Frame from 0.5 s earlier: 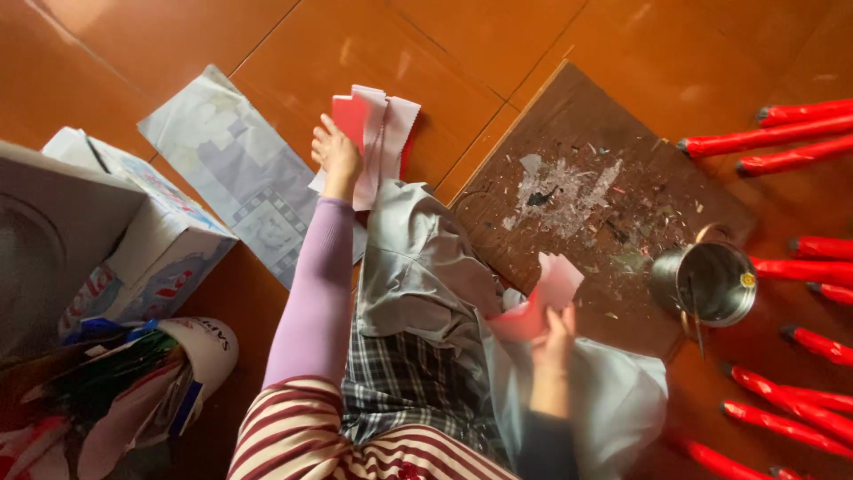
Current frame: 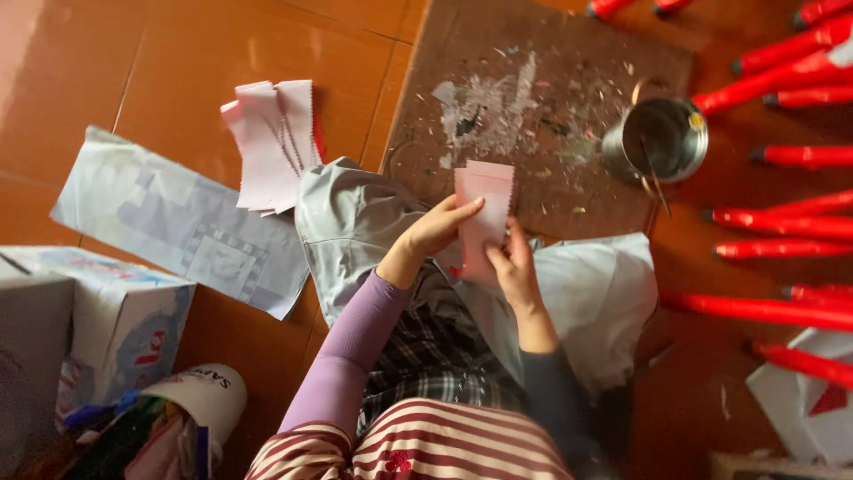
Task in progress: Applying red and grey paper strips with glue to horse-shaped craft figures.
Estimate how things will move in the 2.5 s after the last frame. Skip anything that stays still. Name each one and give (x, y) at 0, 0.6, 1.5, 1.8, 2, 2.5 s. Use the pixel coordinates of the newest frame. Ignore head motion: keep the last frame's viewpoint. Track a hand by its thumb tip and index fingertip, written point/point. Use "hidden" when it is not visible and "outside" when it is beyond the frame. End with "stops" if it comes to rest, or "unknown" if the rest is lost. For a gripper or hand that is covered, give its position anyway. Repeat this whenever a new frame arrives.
small bunch of red and grey paper strips: (482, 220) (482, 238) (477, 243) (468, 236) (379, 152) (273, 132)
single red and grey paper strip: hidden (474, 244) (476, 246) (476, 247) (467, 253) (474, 263)
left hand: (478, 199)/(496, 200) (475, 185)/(507, 207) (470, 186)/(508, 208) (484, 187)/(514, 212) (391, 128)/(402, 110) (278, 153)/(243, 150)
right hand: (491, 241)/(498, 215) (525, 218)/(528, 208) (521, 196)/(521, 187) (520, 196)/(512, 189) (529, 215)/(527, 208) (530, 260)/(531, 252)

